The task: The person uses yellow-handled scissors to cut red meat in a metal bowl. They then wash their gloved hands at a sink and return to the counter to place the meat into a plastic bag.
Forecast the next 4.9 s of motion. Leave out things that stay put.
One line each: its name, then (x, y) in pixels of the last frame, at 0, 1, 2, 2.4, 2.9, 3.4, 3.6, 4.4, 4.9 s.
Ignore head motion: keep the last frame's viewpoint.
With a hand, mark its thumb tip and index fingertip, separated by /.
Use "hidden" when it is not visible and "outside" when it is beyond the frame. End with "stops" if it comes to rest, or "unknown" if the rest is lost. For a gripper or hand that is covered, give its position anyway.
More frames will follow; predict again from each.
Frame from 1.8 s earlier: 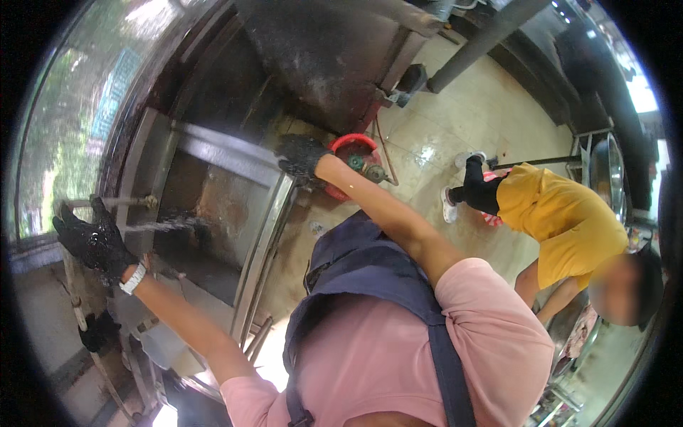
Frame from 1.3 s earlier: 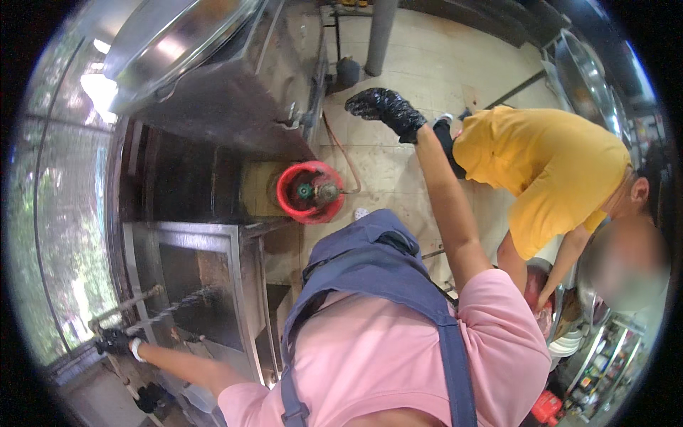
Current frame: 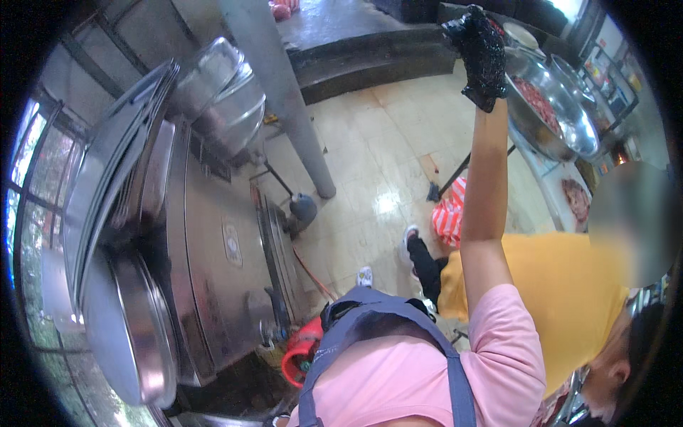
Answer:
left hand: (262, 349)/(260, 349) (289, 184)/(284, 197) (296, 42)/(293, 49) outside outside outside outside outside outside
right hand: (454, 26)/(447, 17) outside outside outside outside outside outside outside outside

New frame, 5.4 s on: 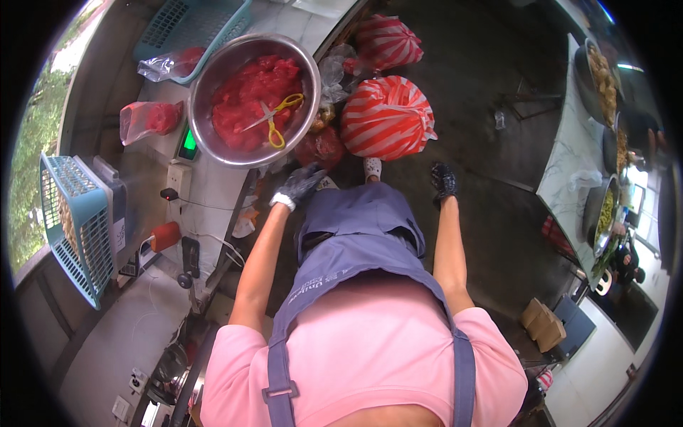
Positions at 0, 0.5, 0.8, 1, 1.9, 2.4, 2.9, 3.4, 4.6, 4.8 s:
orange-red and white striped plastic bag: (387, 117) (387, 117) (387, 117) (387, 117) (389, 114) (381, 121) (384, 113) (387, 109) (513, 150) (511, 144)
left hand: (323, 184)/(322, 169) (288, 246)/(293, 247) (344, 283)/(346, 284) (355, 293)/(356, 294) (328, 301)/(329, 302) (341, 303)/(342, 304) (332, 276)/(332, 276) (352, 260)/(352, 261) (361, 201)/(361, 204) (404, 200)/(396, 202)
right hand: (438, 162)/(432, 160) (415, 137)/(420, 133) (413, 131)/(428, 118) (407, 132)/(426, 116) (398, 130)/(402, 110) (400, 145)/(399, 140) (395, 127)/(397, 119) (400, 115)/(397, 115) (514, 153)/(518, 155) (515, 144)/(520, 149)

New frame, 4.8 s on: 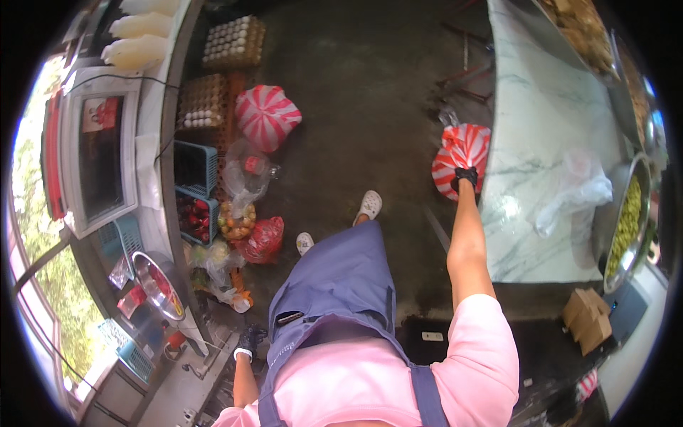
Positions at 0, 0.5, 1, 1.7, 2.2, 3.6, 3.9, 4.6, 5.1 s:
orange-red and white striped plastic bag: (461, 160) (459, 159) (461, 158) (458, 156) (458, 153) (456, 149) (465, 140) (465, 126) (464, 143)
left hand: (257, 329)/(260, 326) (288, 368)/(286, 363) (299, 370)/(294, 365) (293, 368)/(290, 364) (266, 266)/(265, 260) (423, 173)/(421, 173) (441, 183)/(446, 182) (495, 149)/(497, 142) (473, 143)/(475, 140)
right hand: (454, 168)/(469, 168) (459, 164)/(468, 161) (467, 157)/(477, 153) (457, 162)/(467, 158) (459, 159)/(471, 160) (442, 173)/(449, 172) (494, 157)/(488, 159) (502, 181)/(501, 187) (461, 199)/(468, 206)

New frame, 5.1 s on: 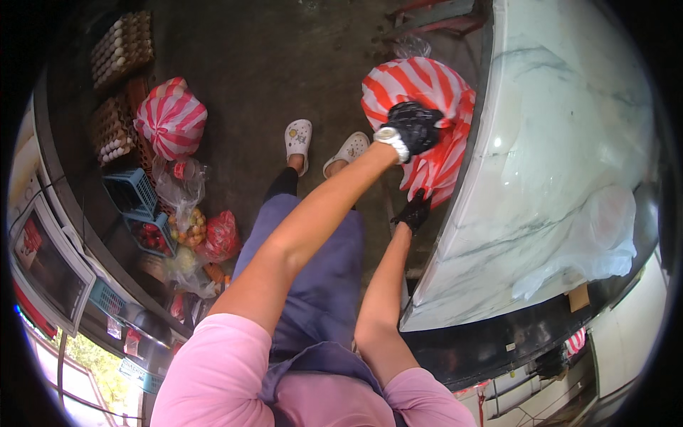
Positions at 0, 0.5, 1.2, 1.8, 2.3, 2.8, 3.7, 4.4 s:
orange-red and white striped plastic bag: (422, 115) (393, 142) (416, 119) (415, 121) (403, 105) stops
left hand: (432, 132)/(436, 124) (334, 198)/(333, 186) (427, 159)/(419, 141) (267, 204)/(263, 194) (232, 269)/(228, 259) (239, 290)/(241, 283) (267, 319)/(263, 312) (180, 359)/(179, 354)
right hand: (422, 187)/(434, 191) (404, 228)/(410, 231) (443, 186)/(452, 193) (410, 187)/(433, 176) (410, 205)/(417, 187) (172, 137)/(187, 125) (138, 281)/(139, 272) (122, 283)/(115, 272)

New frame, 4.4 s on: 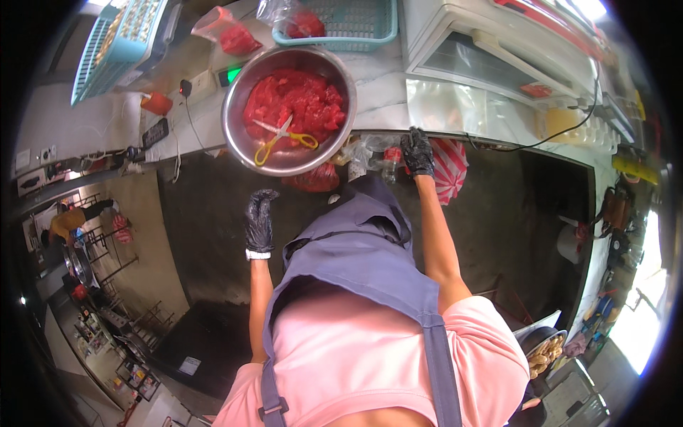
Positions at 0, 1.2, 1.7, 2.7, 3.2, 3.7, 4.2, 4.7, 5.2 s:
small clear plastic bag: hidden (431, 100) (391, 143) (403, 118) (416, 133) (410, 137) (409, 104) (411, 98) (386, 86)
left hand: (267, 199)/(274, 195) (352, 126)/(358, 98) (383, 128)/(384, 113) (387, 114)/(387, 103) (397, 124)/(402, 128) (397, 117)/(405, 110) (399, 137)/(391, 112) (390, 139)/(382, 127) (384, 133)/(393, 104)
right hand: (402, 137)/(412, 126) (419, 121)/(424, 117) (398, 143)/(407, 126) (418, 158)/(426, 139) (420, 140)/(423, 121) (417, 148)/(423, 131) (417, 134)/(433, 110) (425, 133)/(450, 107) (396, 106)/(410, 86)

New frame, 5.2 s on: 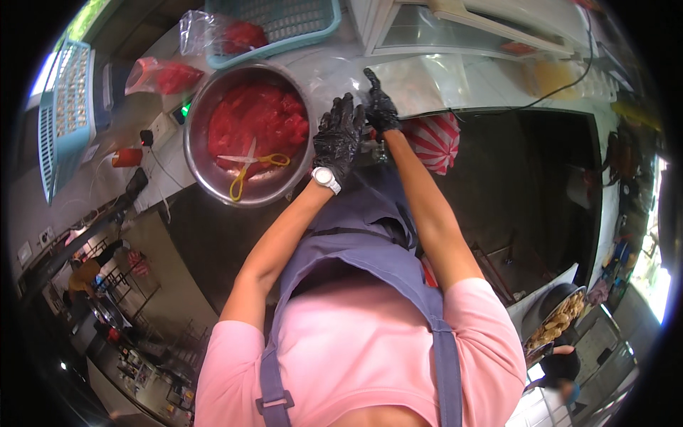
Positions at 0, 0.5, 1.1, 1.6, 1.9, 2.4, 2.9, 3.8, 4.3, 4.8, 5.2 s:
small clear plastic bag: hidden hidden hidden (417, 85) (417, 105) (422, 127) (428, 131) (406, 167) (412, 149) (414, 149) (382, 129)
left hand: (351, 135)/(352, 103) (338, 114)/(336, 93) (363, 156)/(359, 120) (392, 131)/(398, 101) (396, 123)/(400, 111) (406, 144)/(413, 129) (390, 139)/(398, 122) (391, 127)/(401, 142) (389, 151)/(386, 122) (392, 142)/(395, 107) (353, 144)/(364, 111)
right hand: (360, 98)/(370, 72) (377, 118)/(394, 89) (401, 96)/(410, 89) (415, 110)/(427, 108) (416, 138)/(430, 129) (430, 142)/(446, 127) (447, 153)/(458, 140) (424, 185)/(434, 157) (409, 171)/(420, 152) (422, 168)/(450, 150) (404, 142)/(418, 112)

